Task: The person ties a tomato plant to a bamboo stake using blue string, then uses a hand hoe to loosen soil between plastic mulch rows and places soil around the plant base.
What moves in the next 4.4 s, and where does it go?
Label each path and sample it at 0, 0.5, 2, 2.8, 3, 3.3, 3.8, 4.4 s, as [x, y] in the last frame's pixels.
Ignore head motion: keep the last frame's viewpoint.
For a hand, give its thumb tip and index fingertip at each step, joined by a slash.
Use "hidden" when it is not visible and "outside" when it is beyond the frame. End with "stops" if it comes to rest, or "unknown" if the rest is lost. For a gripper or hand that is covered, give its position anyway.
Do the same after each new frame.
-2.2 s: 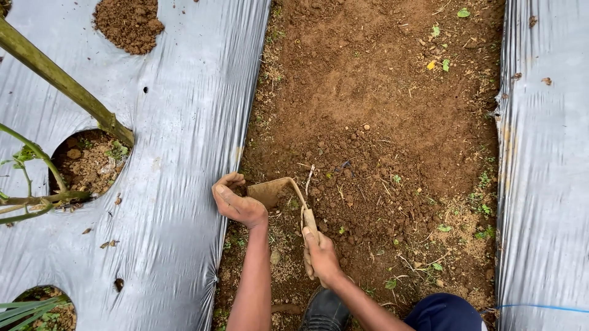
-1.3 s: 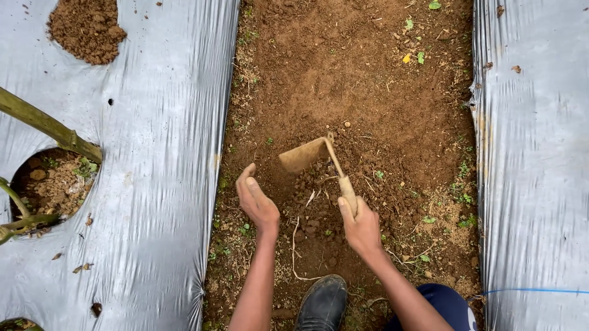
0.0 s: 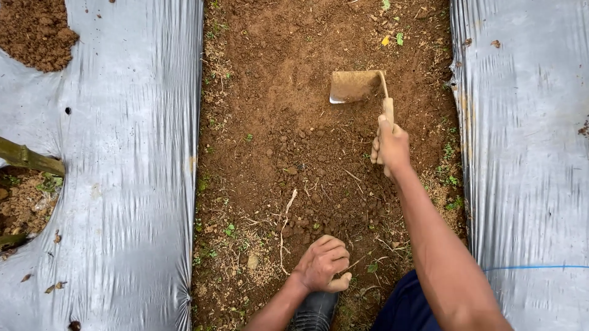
left hand: [349, 267]/[344, 262] [320, 163]/[303, 145] [322, 158]/[315, 147] [316, 185]/[311, 167] [324, 182]/[308, 169] [349, 187]/[324, 167] [329, 170]/[311, 162] [325, 173]/[296, 168]
right hand: [382, 118]/[374, 133] [373, 158]/[372, 154] [356, 160]/[353, 152] [364, 176]/[371, 165] [373, 184]/[372, 170] [382, 179]/[368, 165] [343, 176]/[358, 191] [327, 190]/[342, 174]

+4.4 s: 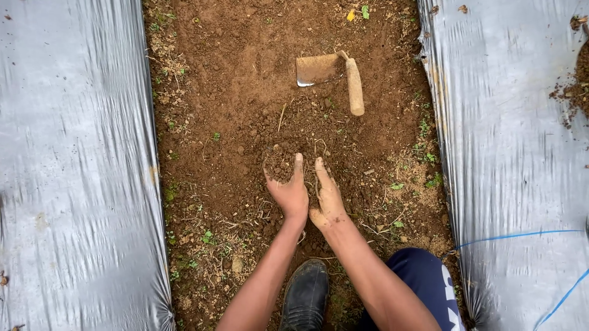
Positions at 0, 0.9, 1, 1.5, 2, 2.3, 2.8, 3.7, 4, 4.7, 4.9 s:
handful of brown soil: hidden hidden hidden hidden hidden hidden hidden hidden [314, 171] [334, 173] [351, 174]
left hand: [300, 170]/[270, 167] [290, 173]/[283, 194] [292, 176]/[299, 193] [288, 179]/[294, 190] [286, 149]/[272, 132] [303, 142]/[287, 130] [283, 145]/[268, 167] [283, 239]/[265, 221] [299, 161]/[298, 146] [320, 156]/[328, 155] [341, 158]/[346, 157]
right hand: [304, 188]/[319, 168] [315, 162]/[319, 161] [319, 160]/[314, 170] [327, 160]/[326, 149] [344, 137]/[338, 134] [341, 129]/[325, 117] [314, 140]/[339, 152] [346, 159]/[355, 146] [331, 167]/[330, 151] [355, 166]/[347, 156] [367, 173]/[360, 162]

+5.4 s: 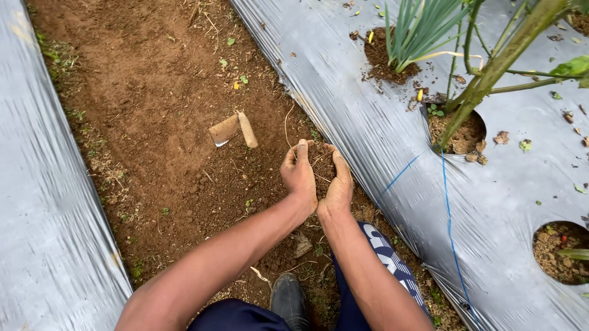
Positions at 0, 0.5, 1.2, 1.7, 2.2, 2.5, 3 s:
handful of brown soil: [320, 165] [433, 175] [462, 130] [466, 117] [454, 125] [455, 128] [461, 124]
left hand: [304, 148]/[307, 150] [416, 144]/[412, 145] [436, 101]/[434, 102] [434, 83]/[431, 83] [442, 111]/[444, 97] [442, 119]/[451, 107] [437, 130]/[442, 122]
right hand: [338, 164]/[337, 155] [452, 164]/[445, 155] [492, 117]/[483, 114] [507, 112]/[493, 102] [479, 106]/[479, 104] [455, 122]/[468, 118] [460, 121]/[451, 110]

